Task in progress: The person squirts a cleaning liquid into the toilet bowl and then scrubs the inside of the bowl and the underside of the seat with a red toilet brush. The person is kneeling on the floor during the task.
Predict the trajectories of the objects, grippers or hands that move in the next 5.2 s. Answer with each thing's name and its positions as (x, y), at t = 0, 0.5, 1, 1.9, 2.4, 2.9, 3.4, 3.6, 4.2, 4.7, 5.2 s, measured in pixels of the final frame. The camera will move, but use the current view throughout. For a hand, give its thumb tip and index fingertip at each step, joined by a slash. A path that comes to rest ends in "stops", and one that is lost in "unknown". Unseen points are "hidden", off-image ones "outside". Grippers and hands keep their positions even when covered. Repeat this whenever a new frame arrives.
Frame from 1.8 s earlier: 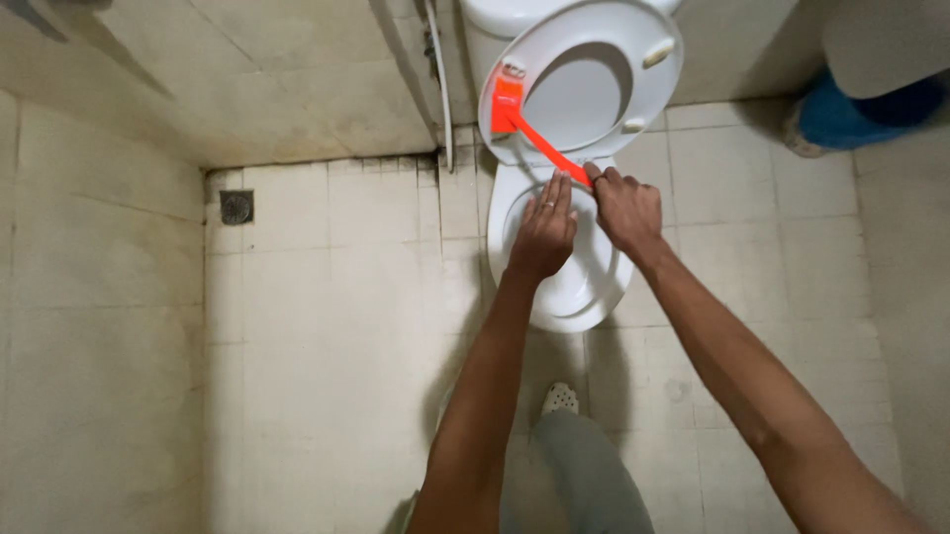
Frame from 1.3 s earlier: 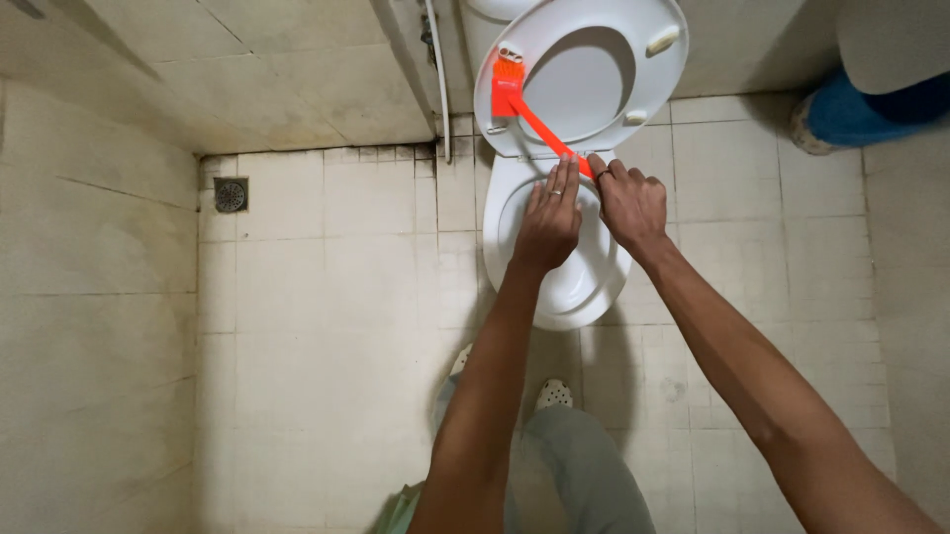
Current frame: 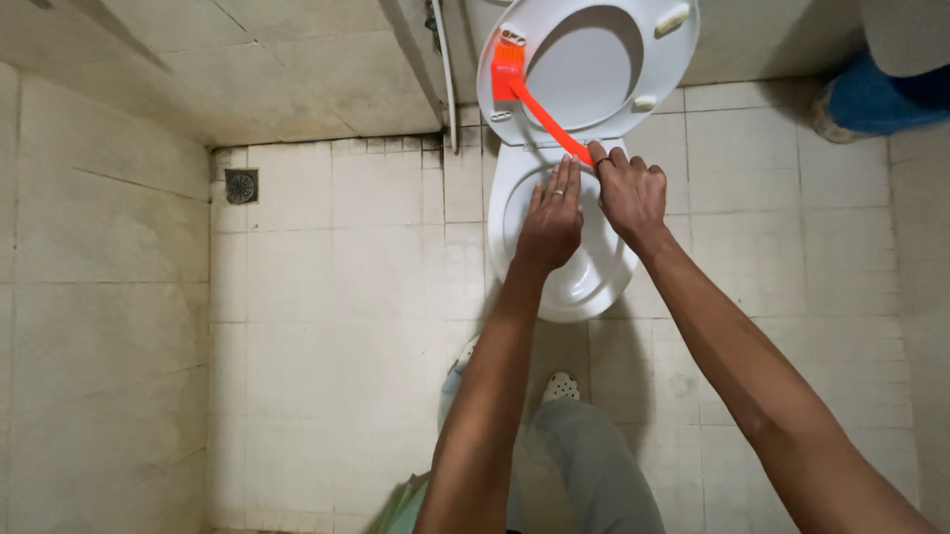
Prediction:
red toilet brush: (534, 108) (540, 111) (597, 134) (644, 81) (642, 92) (606, 104) (628, 113) (650, 91) (574, 129) (611, 113) (565, 115)
left hand: (578, 206)/(572, 158) (584, 203)/(580, 157) (592, 202)/(589, 155) (600, 197)/(601, 148) (603, 207)/(608, 159) (601, 207)/(605, 158) (577, 209)/(581, 164) (610, 208)/(616, 158) (600, 216)/(611, 175) (583, 214)/(597, 167) (540, 204)/(540, 166)
right hand: (607, 173)/(596, 142) (610, 166)/(600, 143) (649, 164)/(648, 152) (703, 142)/(709, 131) (708, 141)/(706, 131) (671, 149)/(668, 136) (693, 156)/(689, 143) (711, 149)/(714, 137) (613, 193)/(617, 182) (626, 174)/(633, 158) (554, 188)/(567, 174)

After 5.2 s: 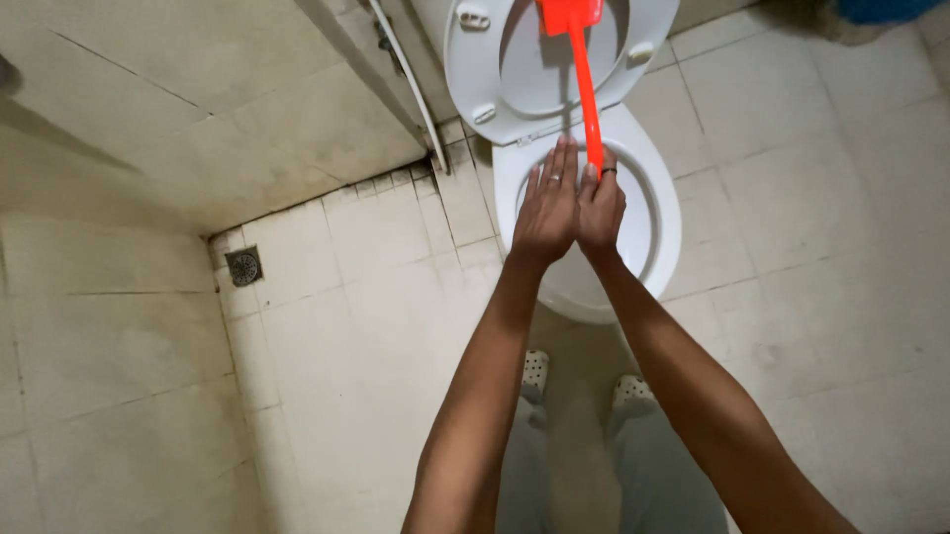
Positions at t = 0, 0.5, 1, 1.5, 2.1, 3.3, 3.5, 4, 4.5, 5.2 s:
red toilet brush: (583, 74) (581, 128) (572, 100) (570, 120) (552, 139) (574, 120) (575, 112) (636, 122) (683, 129) (699, 129)
left hand: (580, 186)/(568, 142) (557, 213)/(561, 163) (554, 203)/(556, 156) (550, 207)/(556, 158) (554, 213)/(553, 165) (568, 210)/(571, 160) (589, 203)/(584, 156) (621, 204)/(636, 147) (656, 191)/(661, 137) (658, 185)/(664, 142)
right hand: (592, 163)/(600, 144) (593, 195)/(599, 177) (584, 177)/(591, 156) (585, 188)/(591, 171) (579, 207)/(583, 187) (600, 193)/(601, 176) (606, 194)/(607, 175) (655, 217)/(661, 196) (692, 209)/(696, 190) (693, 192)/(696, 180)

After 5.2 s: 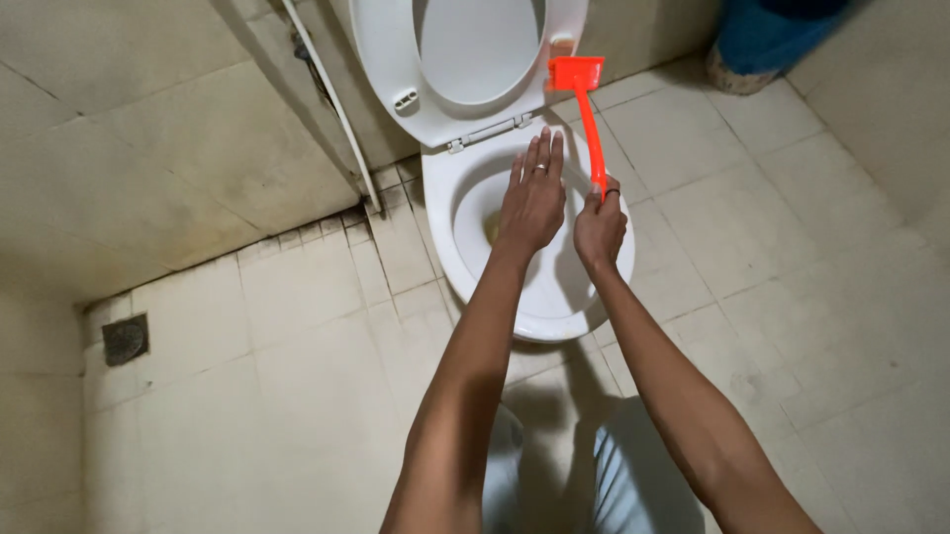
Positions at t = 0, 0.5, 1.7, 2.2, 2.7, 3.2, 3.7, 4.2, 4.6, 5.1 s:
red toilet brush: (589, 122) (576, 139) (574, 139) (460, 162) (536, 156) (584, 145) (643, 192) (578, 166) (634, 186) (645, 178)
left hand: (560, 185)/(556, 136) (566, 189)/(557, 142) (554, 205)/(544, 162) (529, 204)/(516, 160) (541, 203)/(528, 161) (546, 206)/(535, 162) (576, 201)/(567, 151) (608, 214)/(607, 174) (643, 226)/(649, 187) (672, 219)/(682, 181)
right hand: (598, 188)/(600, 180) (580, 186)/(591, 174) (580, 192)/(586, 184) (494, 236)/(503, 228) (575, 200)/(582, 185) (612, 187)/(617, 178) (682, 230)/(687, 224) (617, 190)/(622, 178) (681, 215)/(687, 202) (697, 205)/(698, 196)

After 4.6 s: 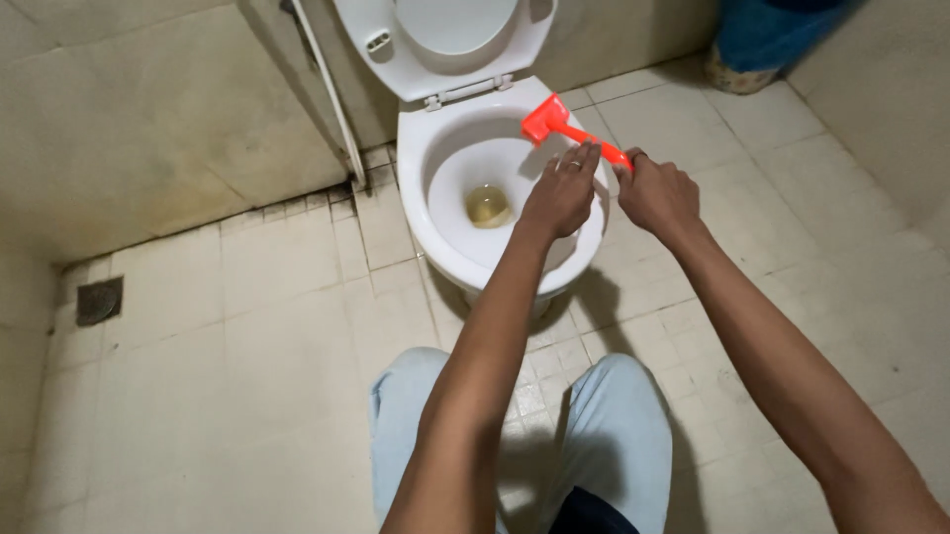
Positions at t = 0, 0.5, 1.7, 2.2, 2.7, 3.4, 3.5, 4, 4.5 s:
red toilet brush: (576, 135) (587, 128) (446, 160) (543, 150) (575, 178) (520, 162) (503, 158) (475, 162) (489, 116)
left hand: (587, 182)/(594, 143) (616, 177)/(628, 138) (501, 193)/(511, 157) (573, 198)/(586, 152) (603, 214)/(620, 171) (538, 213)/(542, 172) (522, 209)/(525, 168) (474, 195)/(472, 155) (469, 135)/(454, 99)
right hand: (620, 165)/(629, 157) (635, 155)/(641, 151) (513, 183)/(514, 175) (593, 179)/(598, 168) (626, 199)/(633, 196) (552, 177)/(560, 174) (536, 173)/(544, 169) (493, 171)/(509, 172) (512, 131)/(530, 139)

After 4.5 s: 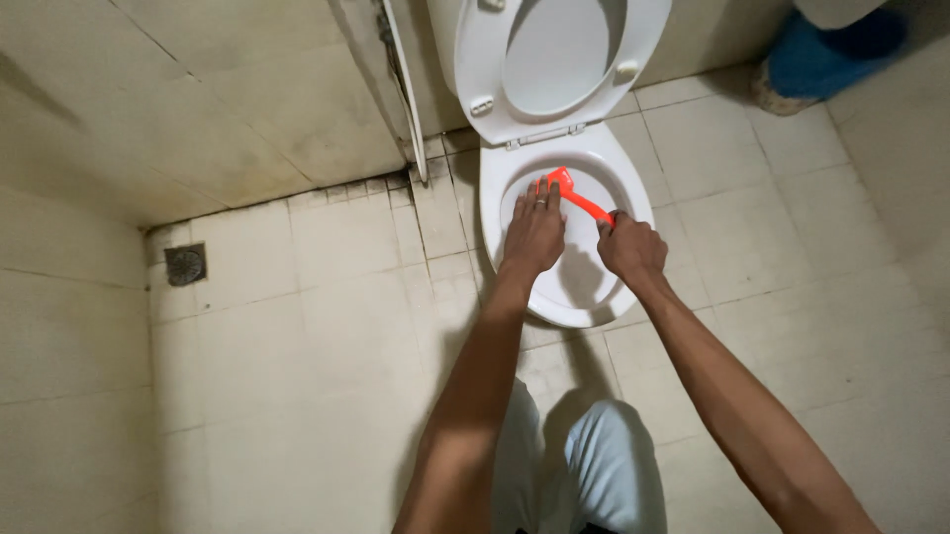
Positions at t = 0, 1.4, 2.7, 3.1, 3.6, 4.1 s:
red toilet brush: (580, 202) outside (296, 113) (305, 125) stops
left hand: (562, 217)/(551, 182) outside (312, 138)/(289, 121) (325, 151)/(300, 135) (329, 152)/(303, 138) (337, 160)/(311, 147)
right hand: (601, 223)/(611, 223) outside (296, 107)/(304, 108) (304, 118)/(310, 118) (305, 123)/(307, 121) (303, 121)/(303, 125)

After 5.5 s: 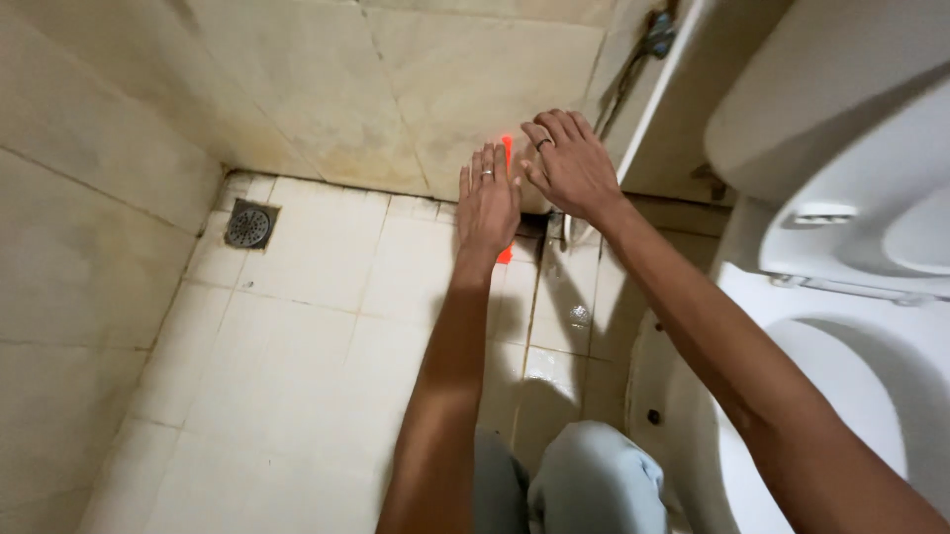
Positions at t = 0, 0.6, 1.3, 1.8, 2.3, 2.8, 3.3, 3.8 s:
left hand: (517, 179)/(498, 143) (646, 123)/(630, 51) unknown
right hand: (525, 164)/(528, 123) (681, 87)/(727, 13) unknown

